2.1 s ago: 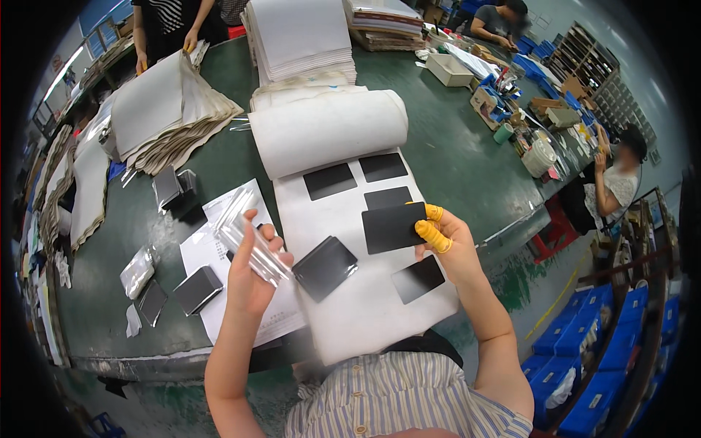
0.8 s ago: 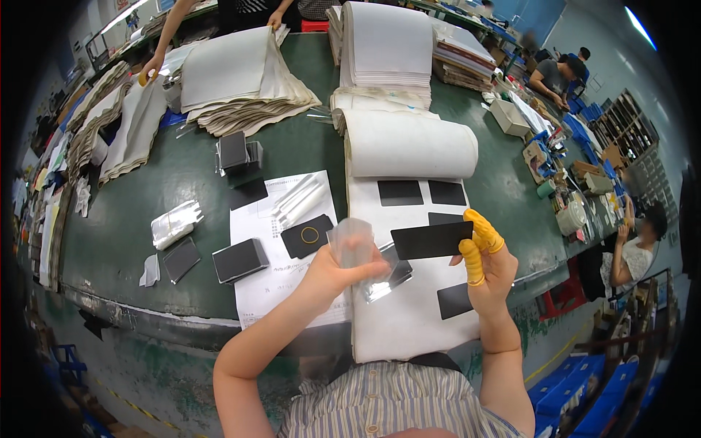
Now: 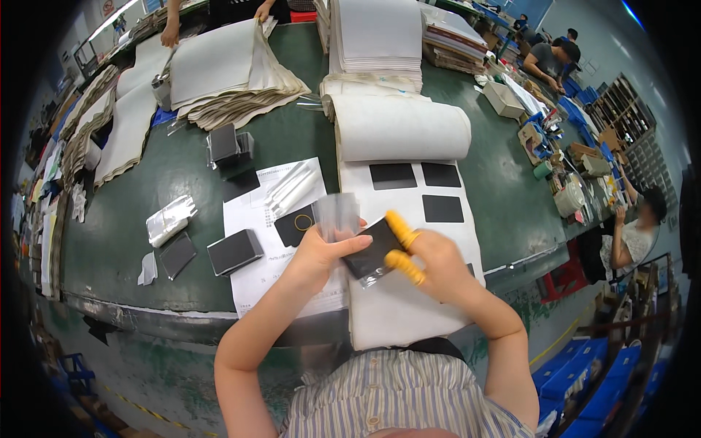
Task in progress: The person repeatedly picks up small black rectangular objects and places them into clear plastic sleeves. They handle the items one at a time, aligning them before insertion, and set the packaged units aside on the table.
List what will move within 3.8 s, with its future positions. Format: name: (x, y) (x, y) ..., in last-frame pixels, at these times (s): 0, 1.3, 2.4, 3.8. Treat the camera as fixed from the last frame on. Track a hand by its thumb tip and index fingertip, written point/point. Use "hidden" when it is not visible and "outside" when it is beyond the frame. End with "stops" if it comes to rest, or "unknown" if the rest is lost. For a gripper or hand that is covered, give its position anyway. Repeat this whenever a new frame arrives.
bunch of clear plastic sleeves: (337, 218) (314, 208) (345, 232) (338, 222)
black rectangular card: (470, 269) (467, 261) (438, 217) (388, 238)
left hand: (369, 240)/(361, 223) (357, 233)/(338, 190) (375, 250)/(371, 241) (369, 241)/(359, 227)
right hand: (393, 251)/(396, 221) (470, 276)/(471, 260) (453, 229)/(452, 195) (408, 244)/(405, 208)

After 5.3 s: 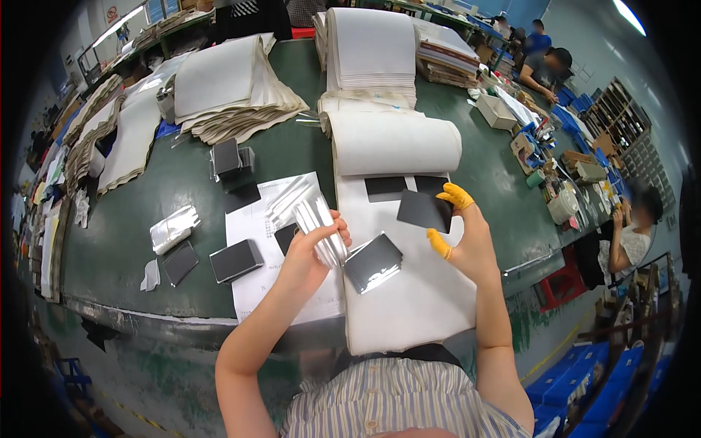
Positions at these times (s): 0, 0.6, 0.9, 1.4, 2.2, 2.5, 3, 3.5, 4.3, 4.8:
bunch of clear plastic sleeves: (320, 230) (333, 240) (340, 243) (341, 248) (349, 249) (352, 253) (345, 238) (321, 223) (321, 228) (350, 251)
black rectangular card: (424, 210) (417, 223) (423, 221) (413, 235) (404, 244) (400, 253) (375, 262) stops
left hand: (333, 223)/(337, 214) (350, 235)/(355, 235) (358, 243)/(362, 241) (370, 270)/(361, 253) (376, 274)/(367, 257) (378, 276)/(371, 258) (369, 258)/(361, 246) (334, 217)/(335, 212) (332, 218)/(333, 211) (363, 244)/(361, 233)
right hand: (430, 232)/(447, 194) (446, 225)/(434, 213) (448, 228)/(444, 209) (440, 239)/(440, 216) (429, 244)/(428, 220) (421, 249)/(420, 224) (400, 264)/(396, 234) (398, 206)/(395, 189) (393, 176)/(394, 154) (400, 207)/(401, 178)

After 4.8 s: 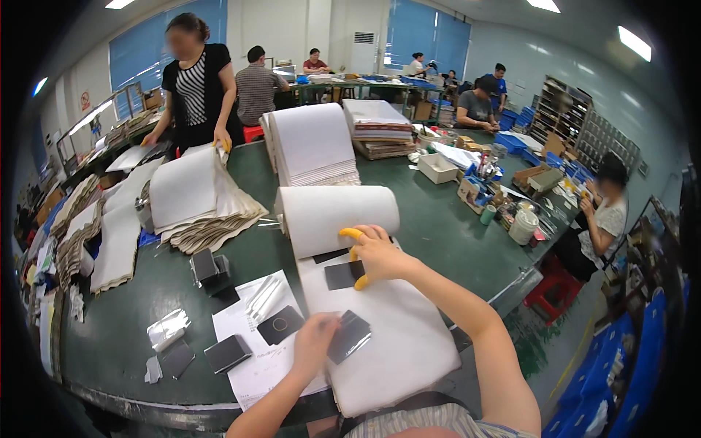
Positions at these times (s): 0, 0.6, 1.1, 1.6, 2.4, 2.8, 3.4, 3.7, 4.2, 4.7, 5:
bunch of clear plastic sleeves: (324, 332) (285, 320) (293, 316) (297, 318) (301, 317) (291, 314) (296, 314) (298, 313) (294, 310) (336, 343) (313, 327)
black rectangular card: (344, 275) (332, 286) (338, 287) (350, 286) (343, 291) (338, 298) (329, 327) (328, 327) (326, 326) (342, 334) (342, 334)
black rectangular card: (330, 256) hidden hidden hidden hidden hidden hidden hidden (330, 261) (338, 276) (338, 275)
left hand: (333, 324)/(331, 315) (299, 309)/(305, 308) (303, 315)/(311, 316) (330, 329)/(318, 318) (331, 329)/(322, 324) (315, 319)/(311, 313) (320, 323)/(312, 313) (321, 324)/(312, 313) (319, 322)/(311, 312) (333, 333)/(333, 322) (323, 322)/(321, 316)
right hand: (362, 285)/(357, 260) (346, 309)/(358, 253) (364, 280)/(358, 282) (378, 281)/(366, 267) (369, 284)/(358, 273) (356, 286)/(345, 284) (341, 322)/(332, 305) (335, 279)/(325, 269) (338, 274)/(333, 254) (355, 287)/(350, 263) (353, 288)/(352, 260)

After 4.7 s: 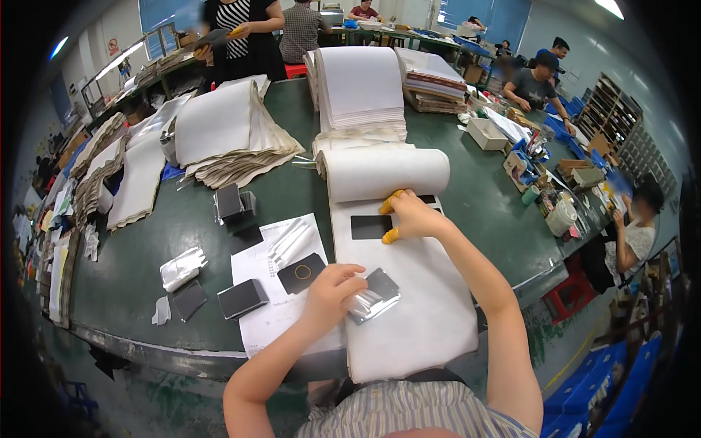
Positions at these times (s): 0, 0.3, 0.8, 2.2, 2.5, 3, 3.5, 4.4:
bunch of clear plastic sleeves: (359, 301) (338, 280) (321, 266) (314, 262) (322, 265) stops
black rectangular card: (371, 227) (372, 226) (373, 230) (378, 240) (389, 240) (377, 252) (380, 253) (369, 286)
left hand: (358, 289)/(360, 278) (350, 276)/(349, 269) (340, 269)/(331, 250) (325, 257)/(337, 262) (351, 276)/(348, 270) (357, 282)/(349, 268) (357, 286)/(348, 271) (347, 273)/(340, 259)
right hand: (387, 241)/(386, 214) (386, 243)/(389, 212) (384, 252)/(386, 218) (404, 245)/(397, 225) (413, 246)/(412, 216) (401, 256)/(401, 226) (403, 257)/(404, 227) (381, 287)/(376, 260)

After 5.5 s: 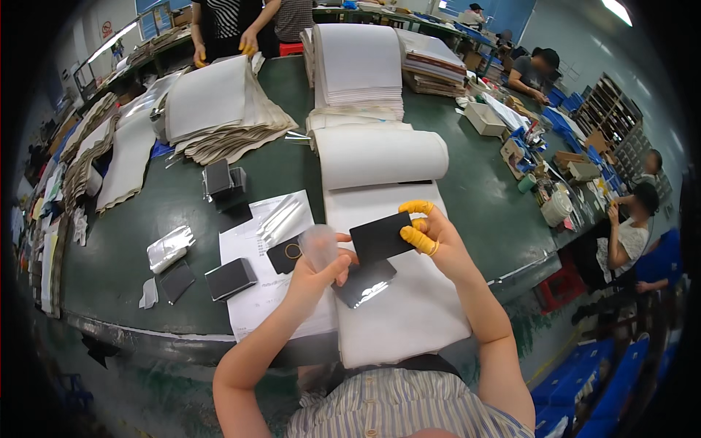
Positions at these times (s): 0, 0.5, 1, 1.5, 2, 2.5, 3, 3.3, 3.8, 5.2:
bunch of clear plastic sleeves: (319, 247) (318, 246) (321, 243) (326, 251) (331, 249) (328, 246) (325, 238) (337, 249) (337, 268) (328, 252)
black rectangular card: (382, 238) (376, 246) (393, 230) (409, 243) (371, 264) (360, 272) (354, 263) (356, 270) (368, 277) (368, 277)
black rectangular card: (416, 183) (416, 183) (416, 183) (416, 183) (416, 183) (416, 183) (413, 173) (423, 211) (427, 211) (408, 234)
left hand: (347, 257)/(343, 237) (345, 256)/(343, 242) (334, 248)/(343, 246) (356, 274)/(346, 258) (356, 271)/(352, 263) (352, 268)/(345, 268) (349, 261)/(343, 243) (355, 266)/(347, 250) (343, 260)/(342, 257) (357, 278)/(348, 261)
right hand: (406, 230)/(402, 211) (394, 246)/(390, 217) (425, 220)/(403, 214) (436, 238)/(427, 222) (386, 262)/(382, 236) (395, 233)/(388, 216) (409, 191)/(408, 175) (424, 222)/(419, 199) (435, 232)/(437, 201) (432, 238)/(432, 208)

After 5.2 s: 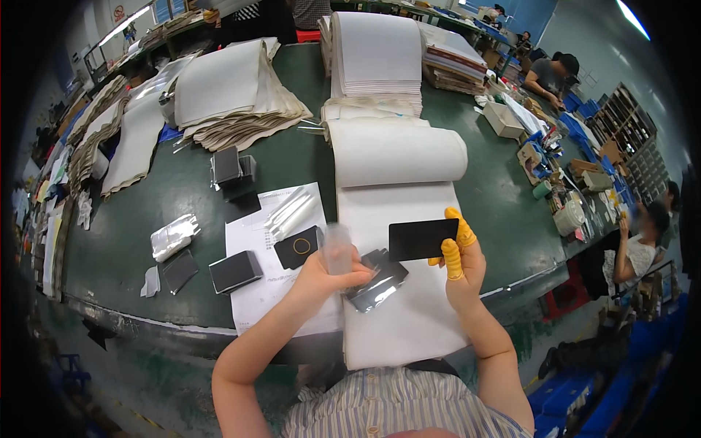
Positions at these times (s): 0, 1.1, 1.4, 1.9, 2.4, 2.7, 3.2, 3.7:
bunch of clear plastic sleeves: (337, 250) (334, 238) (338, 238) (307, 271) (348, 316) (385, 334) (363, 332) hidden
stack of sleeved black cards: (377, 281) (377, 281) (377, 281) (372, 282) (387, 295) (398, 301) (390, 295) (401, 298)
black rectangular card: (423, 239) (378, 262) (369, 276) (373, 280) hidden hidden hidden hidden
left hand: (366, 279)/(357, 260) (363, 266)/(357, 252) (361, 258)/(356, 247) (321, 274)/(325, 266) (371, 318)/(350, 284) (394, 327)/(394, 323) (373, 325)/(374, 321) (384, 314)/(398, 283)
right hand: (447, 243)/(448, 211) (395, 264)/(392, 234) (383, 278)/(383, 238) (383, 291)/(372, 248) (387, 306)/(385, 272) (393, 310)/(396, 254) (401, 296)/(392, 279) (407, 293)/(399, 276)

